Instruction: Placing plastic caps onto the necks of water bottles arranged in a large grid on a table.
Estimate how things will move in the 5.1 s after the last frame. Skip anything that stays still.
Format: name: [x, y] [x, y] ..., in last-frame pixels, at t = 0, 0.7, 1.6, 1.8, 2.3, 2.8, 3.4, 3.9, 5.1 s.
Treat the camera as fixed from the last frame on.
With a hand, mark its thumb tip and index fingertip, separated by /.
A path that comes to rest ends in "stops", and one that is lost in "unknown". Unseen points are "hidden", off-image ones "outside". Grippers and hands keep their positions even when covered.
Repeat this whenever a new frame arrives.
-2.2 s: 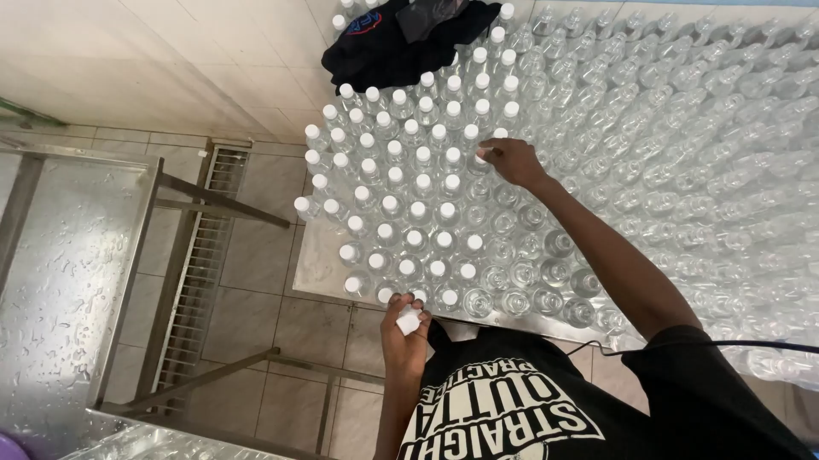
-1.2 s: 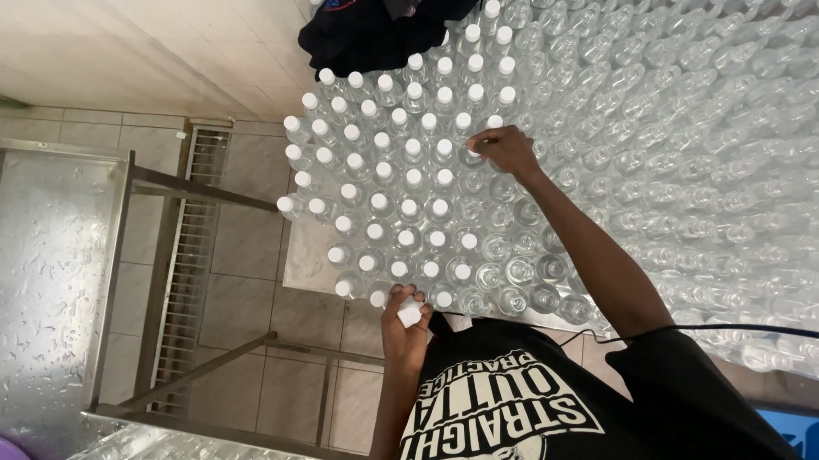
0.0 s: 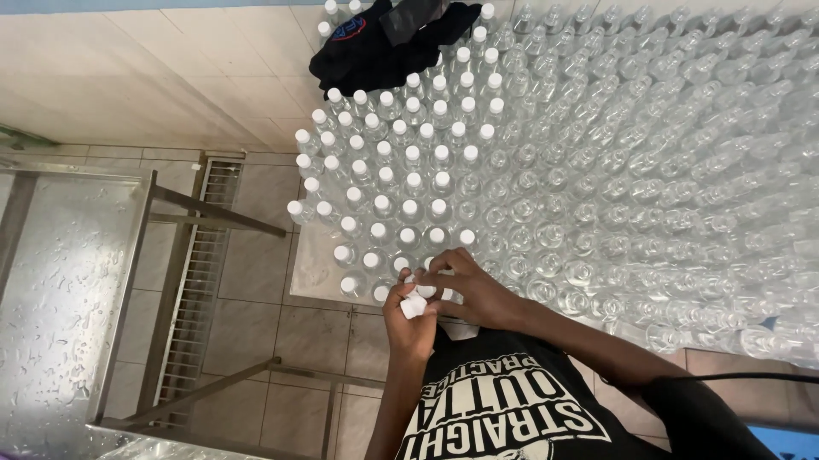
white bottle cap: [426, 290] [452, 257] [470, 180] stops
left hand: [414, 284]/[407, 274] [417, 279]/[417, 280] [406, 286]/[408, 284] [407, 285]/[408, 284] [405, 282]/[408, 280] [406, 277]/[413, 280] [411, 275]/[417, 287] [387, 283]/[405, 291] [386, 280]/[411, 288]
right hand: [427, 309]/[418, 285] [454, 262]/[442, 244] [465, 177]/[464, 174] [464, 178]/[462, 176] [467, 178]/[463, 173] [437, 259]/[428, 240] [429, 313]/[417, 297] [472, 214]/[467, 196] [466, 210]/[461, 204]

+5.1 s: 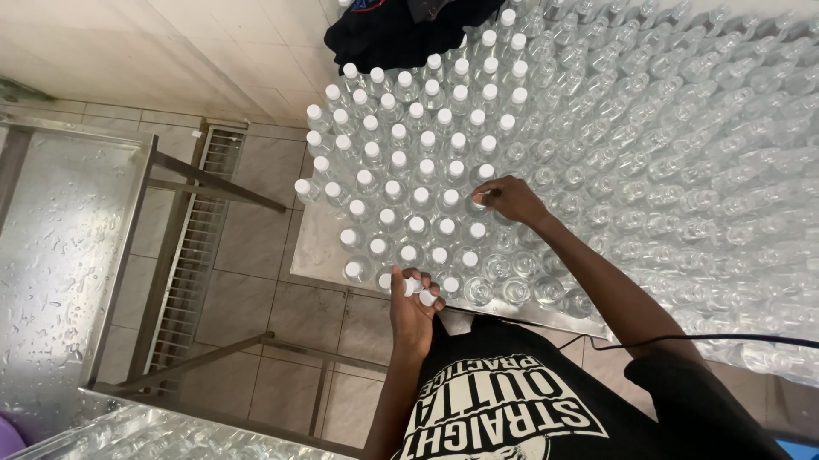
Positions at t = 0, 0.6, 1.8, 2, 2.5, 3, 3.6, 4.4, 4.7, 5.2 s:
white bottle cap: hidden [447, 294] [505, 203] [504, 208] stops
white bottle cap: hidden hidden hidden hidden hidden [497, 326] [533, 274] [543, 227] [506, 239] [503, 236]
white bottle cap: hidden hidden hidden hidden hidden hidden [469, 323] [443, 332] stops
handful of white caps: [420, 291] [457, 316] [494, 334] [495, 335] [510, 330] [492, 327] hidden hidden hidden hidden
left hand: [392, 268]/[417, 278] [419, 273]/[464, 293] [483, 316]/[494, 308] [484, 317]/[495, 308] [509, 313]/[500, 292] [507, 321]/[493, 318] [481, 328]/[478, 308] [430, 324]/[437, 315] stops
right hand: [478, 201]/[473, 194] [443, 311]/[441, 282] [499, 202]/[497, 201] [498, 206]/[494, 205] [498, 208]/[493, 204] [510, 349]/[488, 323] [530, 287]/[521, 263] [539, 236]/[535, 216] [504, 249]/[500, 232] [495, 239]/[493, 231]

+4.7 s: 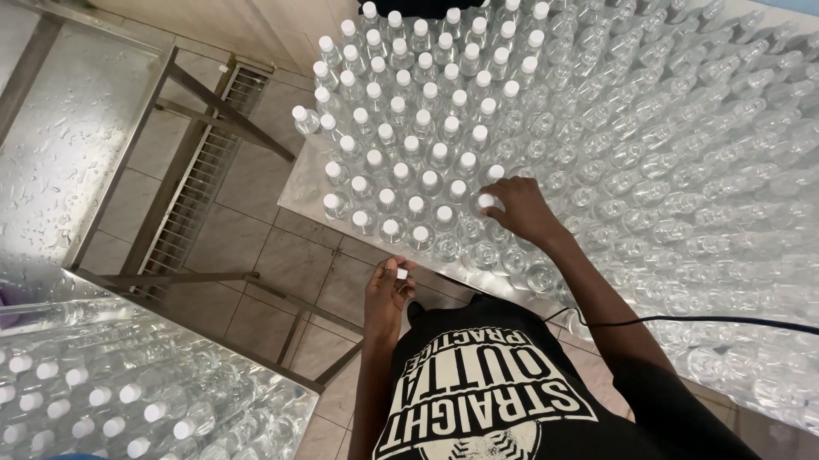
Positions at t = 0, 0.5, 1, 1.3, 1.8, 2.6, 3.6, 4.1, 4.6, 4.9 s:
white bottle cap: [402, 273] [399, 270] [404, 263] [412, 264] [445, 278] [473, 226] [473, 225] [472, 226] hidden hidden
left hand: [390, 262]/[403, 260] [389, 260]/[400, 259] [393, 254]/[398, 251] [402, 255]/[404, 250] [444, 272]/[435, 256] [416, 279]/[415, 267] [417, 277]/[421, 270] [415, 277]/[420, 269] [272, 364]/[279, 345] outside
right hand: [482, 211]/[482, 195] [476, 199]/[476, 193] [474, 199]/[475, 196] [476, 198]/[475, 194] [456, 296]/[444, 264] [472, 233]/[462, 214] [467, 226]/[466, 222] [468, 222]/[465, 220] [470, 222]/[472, 214] [473, 219]/[485, 209]

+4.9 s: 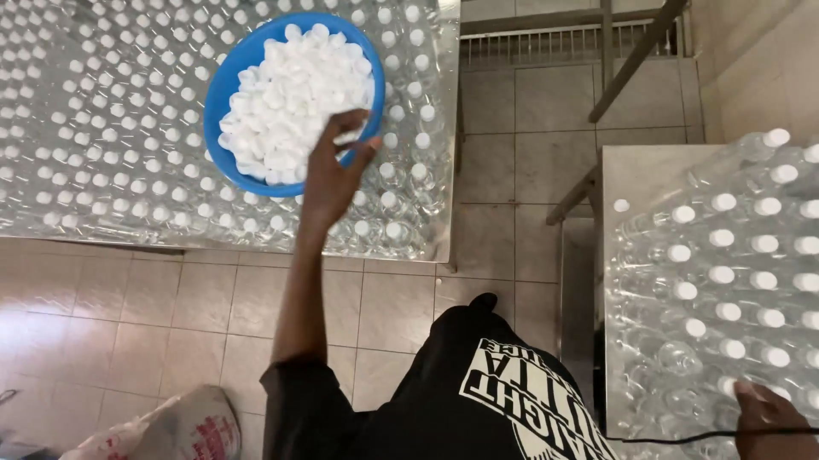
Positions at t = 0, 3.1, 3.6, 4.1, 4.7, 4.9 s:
white bottle cap: hidden hidden hidden [649, 367] [693, 376] [681, 367]
handful of white caps: hidden hidden [508, 212] [610, 365] [619, 335] [605, 320]
right hand: [739, 382]/[749, 391] [737, 423]/[743, 420] [709, 335]/[710, 322] [662, 379]/[673, 360] [684, 372]/[709, 370] [671, 366]/[697, 363]

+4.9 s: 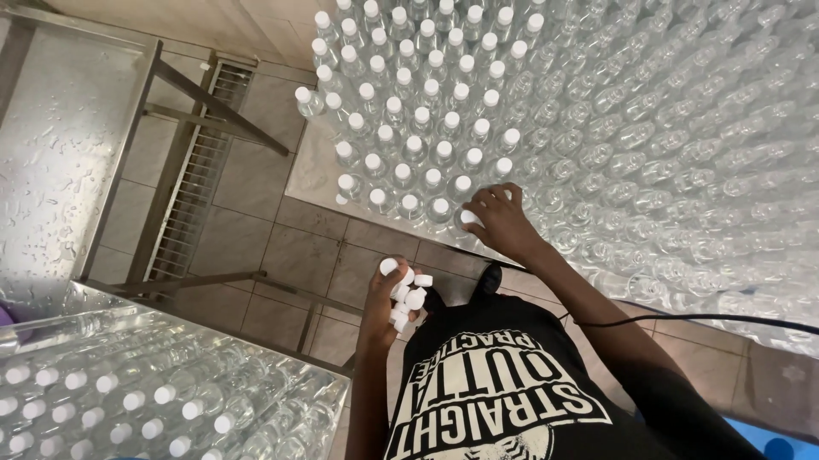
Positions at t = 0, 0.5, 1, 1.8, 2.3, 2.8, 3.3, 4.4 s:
white bottle cap: hidden hidden hidden [468, 250] [540, 186] [524, 195] stops
handful of white caps: [406, 293] [415, 285] [424, 277] [445, 268] [429, 268] [420, 274] [424, 271] [450, 262]
left hand: [405, 268]/[407, 268] [414, 258]/[415, 259] [424, 248]/[426, 251] [447, 237]/[450, 243] [427, 241]/[430, 245] [415, 246]/[419, 247] [419, 245]/[423, 246] [451, 229]/[456, 236]
right hand: [465, 228]/[465, 208] [456, 223]/[461, 215] [455, 221]/[455, 219] [471, 254]/[455, 235] [532, 196]/[533, 172] [514, 204]/[518, 188] [511, 192]/[511, 191] [464, 261]/[460, 233]

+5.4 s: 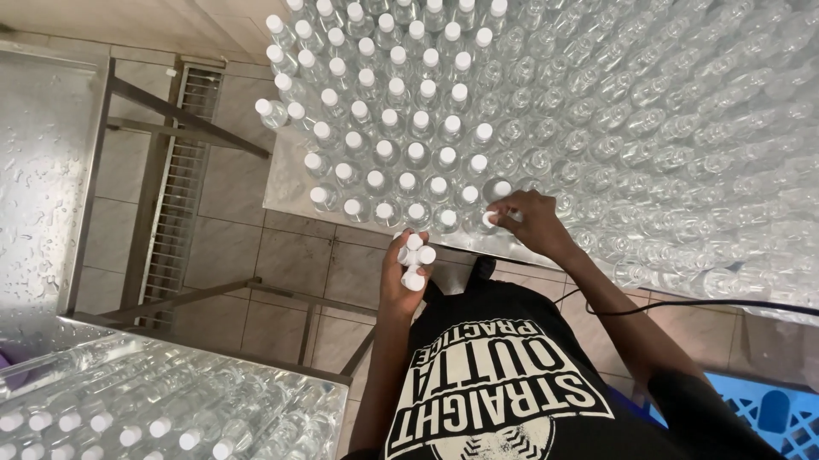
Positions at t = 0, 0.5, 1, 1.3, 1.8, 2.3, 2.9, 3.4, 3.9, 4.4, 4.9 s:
white bottle cap: hidden hidden hidden hidden [436, 273] [508, 179] [511, 155] [508, 159] [507, 166] hidden hidden
handful of white caps: [415, 261] [410, 263] [417, 261] [427, 261] [420, 276] [415, 275] [454, 235] [471, 219] [403, 289] [366, 340] [328, 398]
left hand: [408, 233]/[413, 233] [401, 236]/[406, 236] [409, 233]/[414, 234] [421, 234]/[427, 233] [422, 245]/[427, 250] [414, 246]/[419, 248] [451, 205]/[460, 203] [467, 187]/[474, 187] [392, 262]/[394, 262] [342, 321]/[352, 314] [301, 388]/[304, 384]
right hand: [489, 220]/[491, 211] [483, 220]/[488, 208] [486, 216]/[484, 210] [486, 216]/[485, 208] [441, 282]/[430, 263] [503, 191]/[510, 170] [508, 158]/[510, 152] [503, 157]/[500, 157] [501, 167]/[502, 164] [144, 443]/[175, 414] outside

